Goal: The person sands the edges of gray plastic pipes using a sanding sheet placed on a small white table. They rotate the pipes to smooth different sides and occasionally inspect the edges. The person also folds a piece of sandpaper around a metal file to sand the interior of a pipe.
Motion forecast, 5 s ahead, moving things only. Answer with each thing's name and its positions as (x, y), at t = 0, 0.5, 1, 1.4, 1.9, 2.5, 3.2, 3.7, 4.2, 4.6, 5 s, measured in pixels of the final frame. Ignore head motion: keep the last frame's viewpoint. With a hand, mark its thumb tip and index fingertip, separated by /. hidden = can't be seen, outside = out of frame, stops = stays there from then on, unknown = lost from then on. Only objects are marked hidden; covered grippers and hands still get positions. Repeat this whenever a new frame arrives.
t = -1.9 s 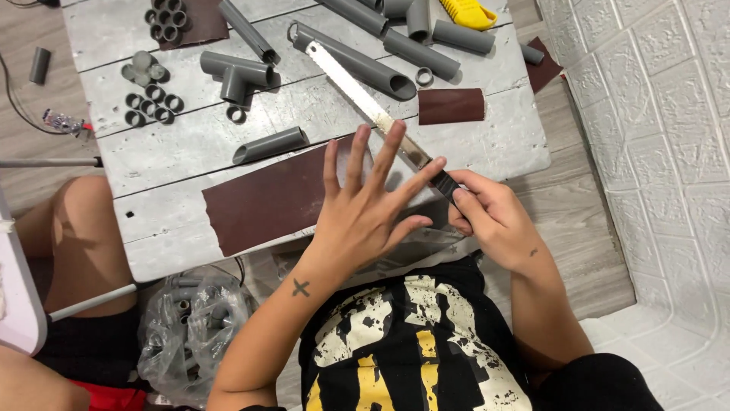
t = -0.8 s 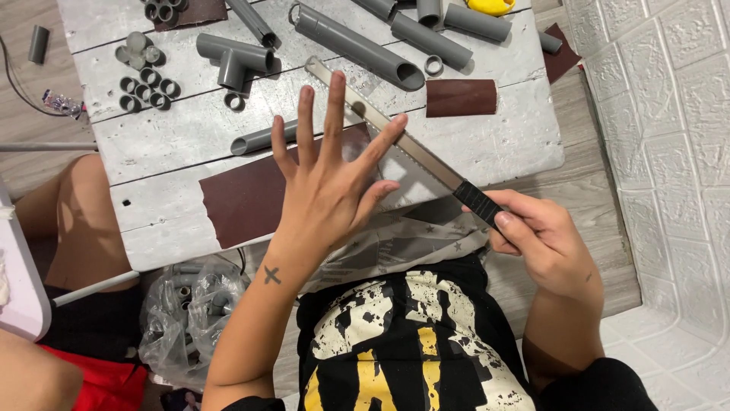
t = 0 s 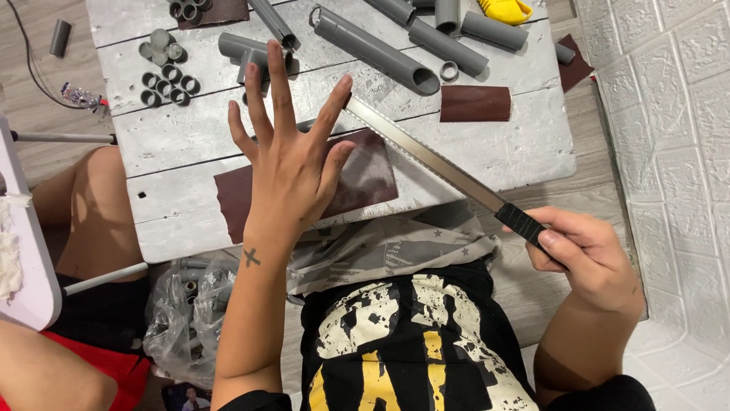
metal file with black handle: (453, 176) (473, 146) (429, 138) (418, 142) (436, 155) (475, 177) (463, 155) stops
left hand: (356, 137)/(345, 77) (334, 120)/(323, 63) (441, 210)/(439, 141) (451, 214)/(453, 148) (408, 179)/(394, 115) (341, 134)/(337, 83) (246, 75)/(346, 77) (230, 61)/(372, 36) (598, 238)/(679, 119) (608, 287)/(689, 232) (408, 131)/(423, 104)
right hand: (545, 239)/(511, 224) (535, 223)/(516, 192) (485, 208)/(483, 167) (483, 215)/(481, 175) (501, 223)/(503, 185) (553, 244)/(548, 202) (366, 216)/(376, 131) (547, 92)/outside (654, 127)/(607, 42) outside (492, 131)/(493, 96)

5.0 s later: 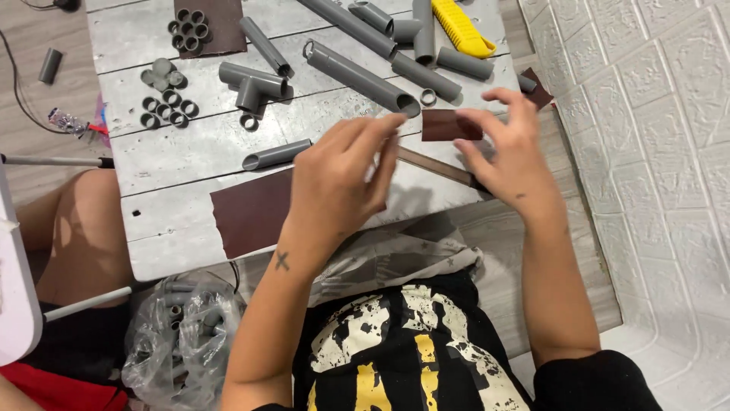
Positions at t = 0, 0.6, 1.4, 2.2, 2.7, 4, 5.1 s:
metal file with black handle: (441, 169) (441, 169) (441, 169) (528, 65) (403, 170) (368, 180) (417, 188)
small brown sandpaper piece: (451, 124) (472, 130) (520, 197) outside (474, 154) (473, 137) (475, 148)
left hand: (390, 139)/(402, 114) (386, 182)/(394, 171) (423, 227)/(422, 230) (528, 80)/(550, 60) (421, 125)/(425, 69) (346, 125)/(379, 92) (418, 131)/(454, 102)
right hand: (464, 143)/(462, 113) (461, 148)/(487, 122) (511, 212)/(521, 192) (657, 84)/(707, 57) (468, 133)/(500, 83) (489, 113)/(552, 71) (472, 140)/(447, 136)

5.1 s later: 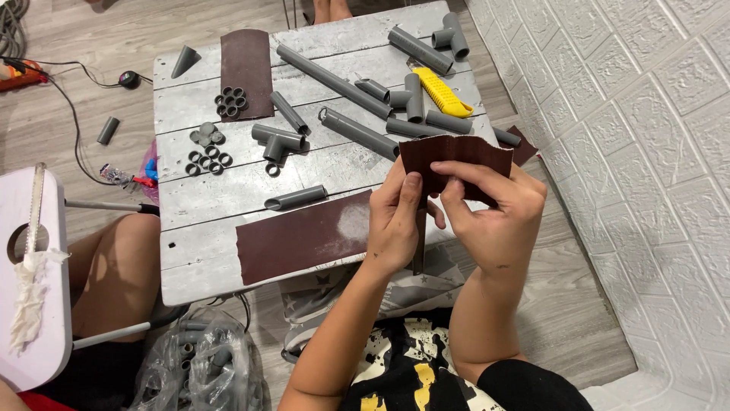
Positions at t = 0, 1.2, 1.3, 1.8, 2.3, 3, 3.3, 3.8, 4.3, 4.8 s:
metal file with black handle: (419, 223) (423, 222) (422, 221) (430, 222) (444, 230) (487, 215) (481, 201) (466, 196) (492, 191) (492, 189)
small brown sandpaper piece: (454, 167) (459, 168) (453, 165) (410, 161) (422, 170) (427, 186) (417, 184) (403, 198) (396, 196) (385, 184)
left hand: (416, 174)/(442, 154) (417, 174)/(438, 154) (417, 175)/(435, 153) (409, 177)/(409, 155) (424, 188)/(420, 180) (398, 180)/(382, 147) (399, 189)/(412, 174) (388, 199)/(396, 181) (379, 199)/(390, 180) (392, 189)/(395, 171)
right hand: (457, 175)/(437, 171) (459, 175)/(442, 168) (453, 175)/(439, 168) (414, 191)/(415, 160) (427, 207)/(429, 177) (447, 207)/(429, 178) (437, 199)/(419, 180) (426, 201)/(419, 201) (426, 193)/(409, 172) (428, 178)/(409, 156)

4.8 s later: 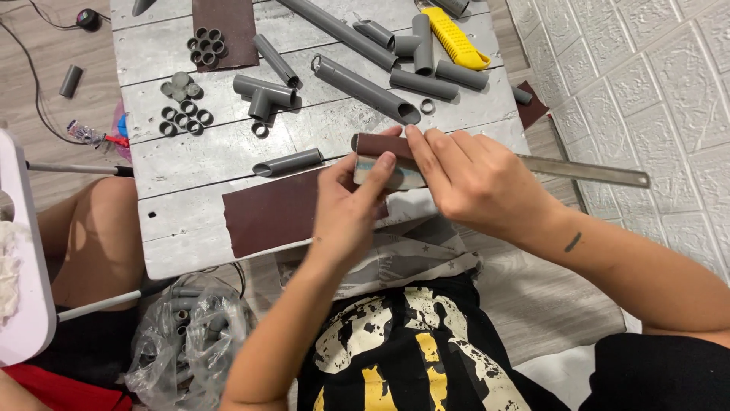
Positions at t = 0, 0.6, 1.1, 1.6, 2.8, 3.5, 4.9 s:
metal file with black handle: (508, 162) (481, 177) (456, 170) (457, 177) (441, 187) (440, 181) (438, 194)
left hand: (394, 161)/(397, 137) (389, 139)/(394, 118) (396, 138)/(399, 124) (398, 151)/(399, 129) (403, 148)/(399, 127) (400, 150)/(399, 121) (399, 150)/(401, 131)
right hand: (435, 148)/(416, 121) (414, 159)/(411, 116) (408, 159)/(426, 164) (414, 165)/(430, 185) (415, 169)/(407, 178) (415, 166)/(409, 177) (403, 163)/(417, 198)

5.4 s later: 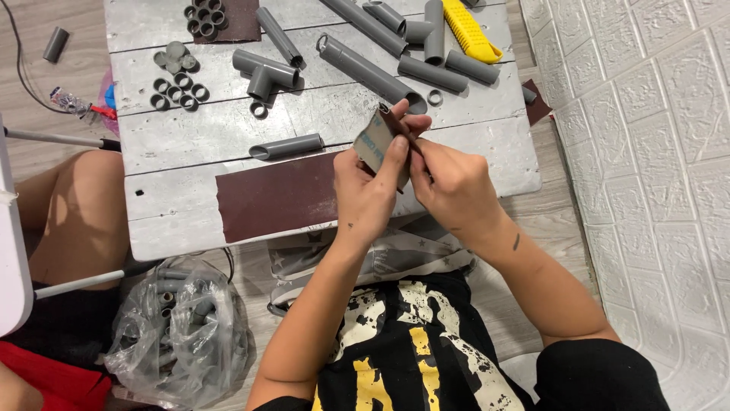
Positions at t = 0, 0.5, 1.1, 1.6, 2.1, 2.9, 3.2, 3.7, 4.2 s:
metal file with black handle: (428, 177) (413, 172) (425, 191) (425, 185) (405, 187) (421, 209) stops
left hand: (411, 135)/(410, 103) (400, 131)/(405, 102) (405, 135)/(422, 120) (402, 134)/(426, 124) (400, 126)/(415, 112) (403, 138)/(434, 138) (403, 141)/(431, 148) (410, 144)/(430, 155) (417, 141)/(434, 148)
right hand: (413, 142)/(414, 160) (408, 153)/(409, 137) (400, 159)/(413, 186) (405, 159)/(408, 195) (406, 158)/(402, 150) (408, 170)/(410, 213) (410, 170)/(408, 210) stops

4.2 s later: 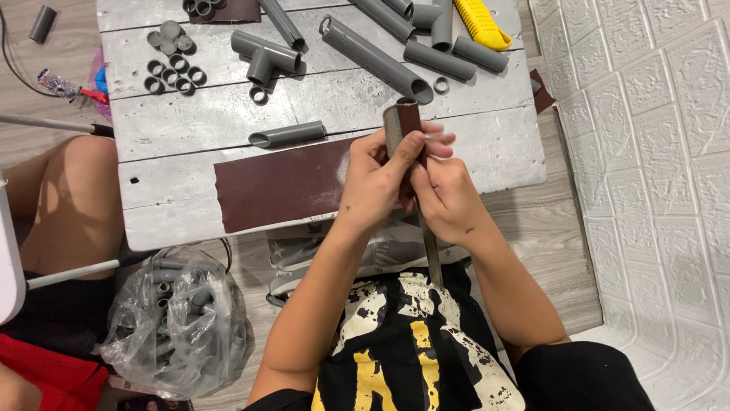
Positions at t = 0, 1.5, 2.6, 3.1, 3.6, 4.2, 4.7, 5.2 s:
metal file with black handle: (422, 203) (420, 201) (424, 196) (425, 196) (428, 205) (431, 197) (436, 188) (377, 161)
small brown sandpaper piece: (405, 130) (405, 133) (413, 138) (414, 142) (409, 145) (410, 147) (415, 142) (357, 118)
short gray pipe with angled end: (286, 135) (286, 135) (286, 135) (286, 135) (286, 135) (286, 135) (286, 135) (306, 127)
left hand: (421, 131)/(439, 139) (413, 132)/(442, 129) (419, 140)/(426, 123) (422, 142)/(427, 126) (416, 144)/(421, 128) (428, 158)/(426, 147) (320, 128)/(322, 99) (336, 130)/(325, 113)
right hand: (414, 161)/(406, 198) (405, 169)/(414, 203) (402, 172)/(412, 167) (407, 171)/(414, 174) (406, 175)/(400, 198) (410, 179)/(408, 211) (420, 167)/(404, 186) (369, 144)/(359, 141)

